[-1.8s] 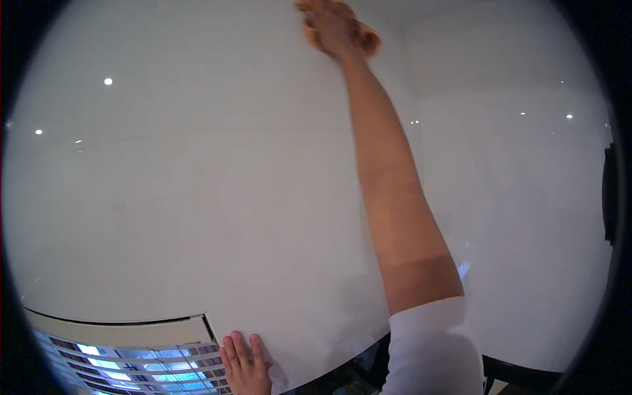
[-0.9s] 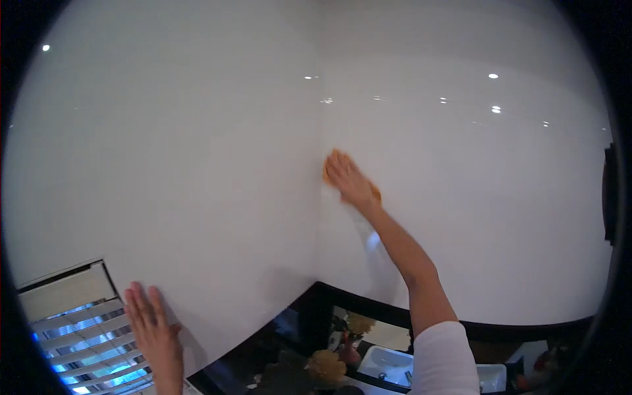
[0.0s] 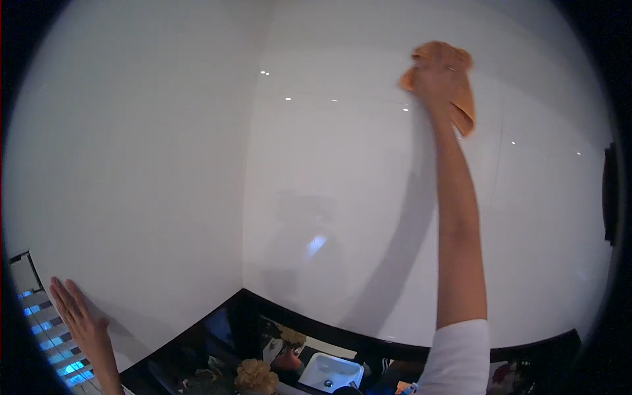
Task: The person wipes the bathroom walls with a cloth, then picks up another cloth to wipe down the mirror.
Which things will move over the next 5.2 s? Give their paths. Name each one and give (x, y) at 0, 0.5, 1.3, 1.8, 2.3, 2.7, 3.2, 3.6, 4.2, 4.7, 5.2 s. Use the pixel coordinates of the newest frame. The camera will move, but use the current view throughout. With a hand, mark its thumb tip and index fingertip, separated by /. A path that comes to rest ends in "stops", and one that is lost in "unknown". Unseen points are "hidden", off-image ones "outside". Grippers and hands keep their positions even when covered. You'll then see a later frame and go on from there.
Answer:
orange cloth: (442, 79) (270, 100) (490, 268) (466, 197) (407, 328) (538, 237) (479, 336) (504, 324) (403, 244) (355, 316) (345, 217)
left hand: (88, 319)/(67, 279) (94, 320)/(65, 277) (87, 314)/(65, 284) (233, 356)/(226, 323) outside/(275, 376) (342, 388)/(340, 368) outside/(326, 394) outside (345, 348)/(326, 322) (346, 340)/(316, 318) (346, 340)/(316, 318)
right hand: (425, 69)/(430, 57) (259, 108)/(252, 87) (474, 273)/(482, 253) (448, 186)/(461, 162) (393, 330)/(391, 329) (521, 235)/(529, 214) (471, 337)/(467, 330) (491, 322)/(507, 309) (390, 253)/(382, 233) (341, 321)/(332, 306) (330, 236)/(328, 220)

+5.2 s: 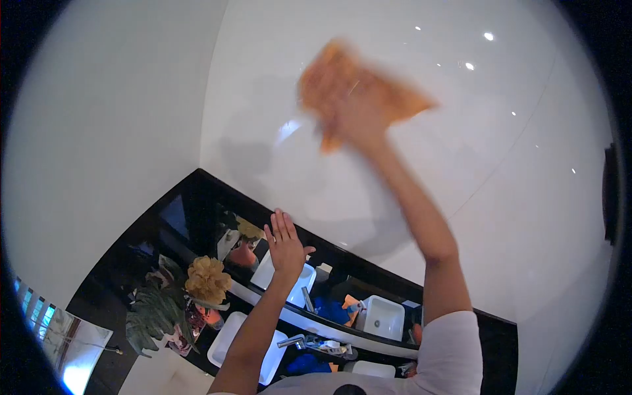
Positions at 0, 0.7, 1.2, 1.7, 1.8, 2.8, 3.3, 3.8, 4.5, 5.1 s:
orange cloth: (351, 93) outside (273, 69) (248, 113) (229, 179) outside (218, 170) (550, 139) outside (538, 11)
left hand: (315, 248)/(285, 215) (313, 248)/(283, 214) (313, 247)/(283, 215) (313, 249)/(284, 216) (311, 247)/(284, 216) (313, 249)/(284, 215) (297, 246)/(289, 219) (316, 252)/(288, 218) stops
right hand: (325, 112)/(327, 91) outside (251, 83)/(255, 67) (234, 133)/(225, 120) (213, 191)/(199, 173) outside (203, 169)/(196, 157) (562, 135)/(567, 122) outside unknown

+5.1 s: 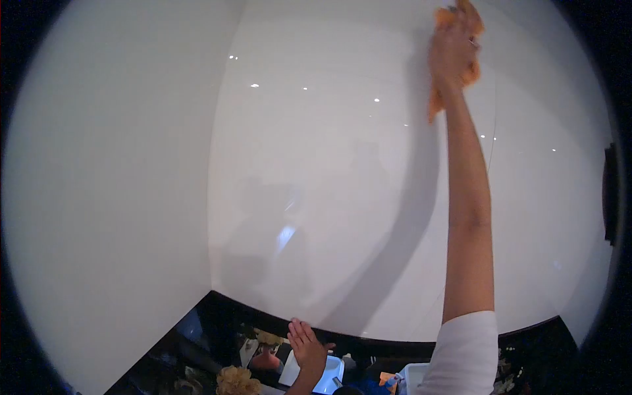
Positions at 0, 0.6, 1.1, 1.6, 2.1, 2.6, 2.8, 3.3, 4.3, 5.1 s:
orange cloth: (459, 49) (339, 0) (304, 48) (295, 63) (243, 53) (225, 272) (232, 296) (220, 200) (205, 303) (157, 370)
left hand: (334, 346)/(302, 323) (330, 343)/(302, 323) (335, 345)/(302, 322) (333, 344)/(302, 322) (330, 343)/(302, 323) (273, 355)/(253, 332) (200, 354)/(181, 330) (176, 363)/(162, 339) (161, 371)/(148, 349) outside
right hand: (447, 21)/(458, 10) outside (287, 31)/(274, 29) (282, 67)/(280, 56) (231, 64)/(231, 42) (217, 278)/(204, 265) (217, 279)/(212, 275) (217, 211)/(211, 190) (194, 302)/(208, 290) (163, 342)/(162, 337)

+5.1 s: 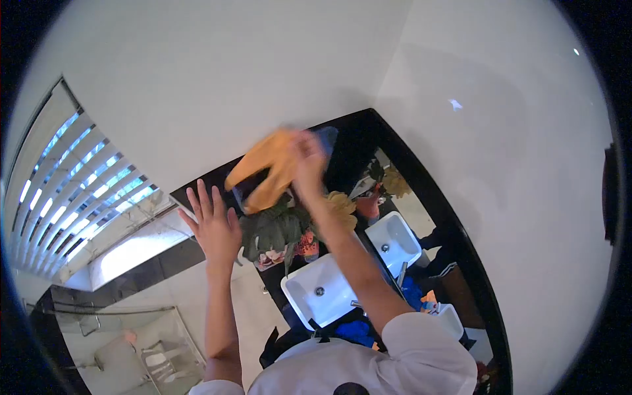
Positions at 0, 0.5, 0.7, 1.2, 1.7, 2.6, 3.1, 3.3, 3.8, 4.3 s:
orange cloth: (269, 168) (203, 203) (208, 149) (241, 182) (177, 272) (281, 295) (327, 299) (370, 176) hidden hidden
left hand: (227, 213)/(214, 190) (198, 253)/(188, 239) (193, 259)/(183, 246) (192, 259)/(190, 250) (190, 269)/(188, 251) (271, 283)/(293, 271) (305, 325)/(303, 297) (256, 300)/(258, 269) (158, 222)/(170, 207) (148, 209)/(162, 199)
right hand: (295, 140)/(296, 134) (213, 182)/(224, 173) (199, 123)/(214, 106) (222, 212)/(211, 212) (191, 301)/(167, 276) (288, 308)/(288, 284) (346, 295)/(364, 257) (415, 149)/(388, 117) unknown

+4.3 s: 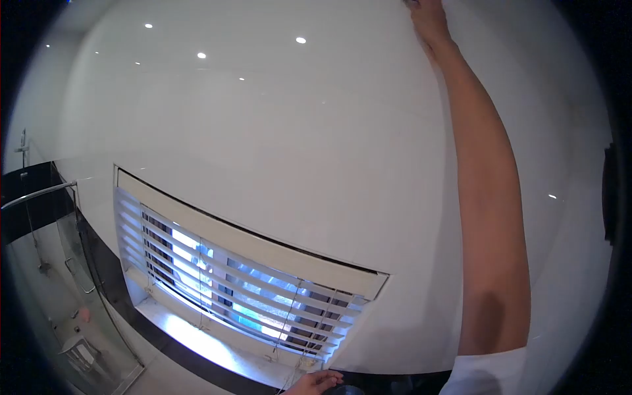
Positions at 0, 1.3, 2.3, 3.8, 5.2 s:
orange cloth: hidden (230, 337) (155, 183) (487, 260) hidden
left hand: (339, 379)/(343, 377) (198, 315)/(223, 306) (165, 183)/(160, 176) (482, 282)/(494, 262) unknown

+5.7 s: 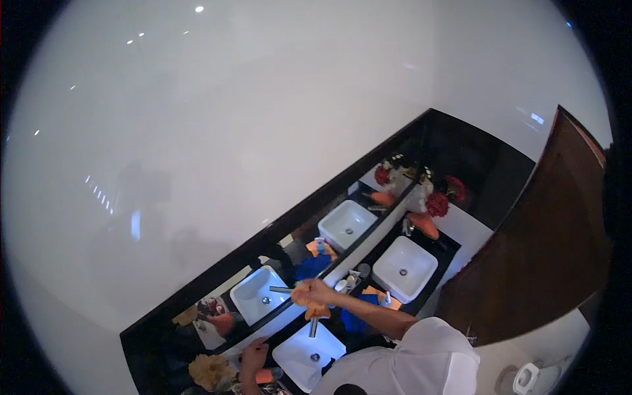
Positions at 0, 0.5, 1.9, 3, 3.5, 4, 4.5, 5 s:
orange cloth: (311, 301) (341, 248) (361, 24) (319, 13) (327, 105) (150, 73) (340, 59) outside
left hand: (267, 347)/(263, 342) (293, 331)/(290, 326) (297, 342)/(297, 337) (301, 329)/(299, 327) (309, 334)/(307, 332) (302, 344)/(300, 342) (280, 314)/(278, 313) (255, 304)/(252, 302)
right hand: (295, 296)/(296, 296) (356, 228)/(337, 232) (341, 19)/(341, 5) (299, 12)/outside (322, 111)/(312, 99) (139, 79)/(134, 54) (334, 45)/(336, 32) outside

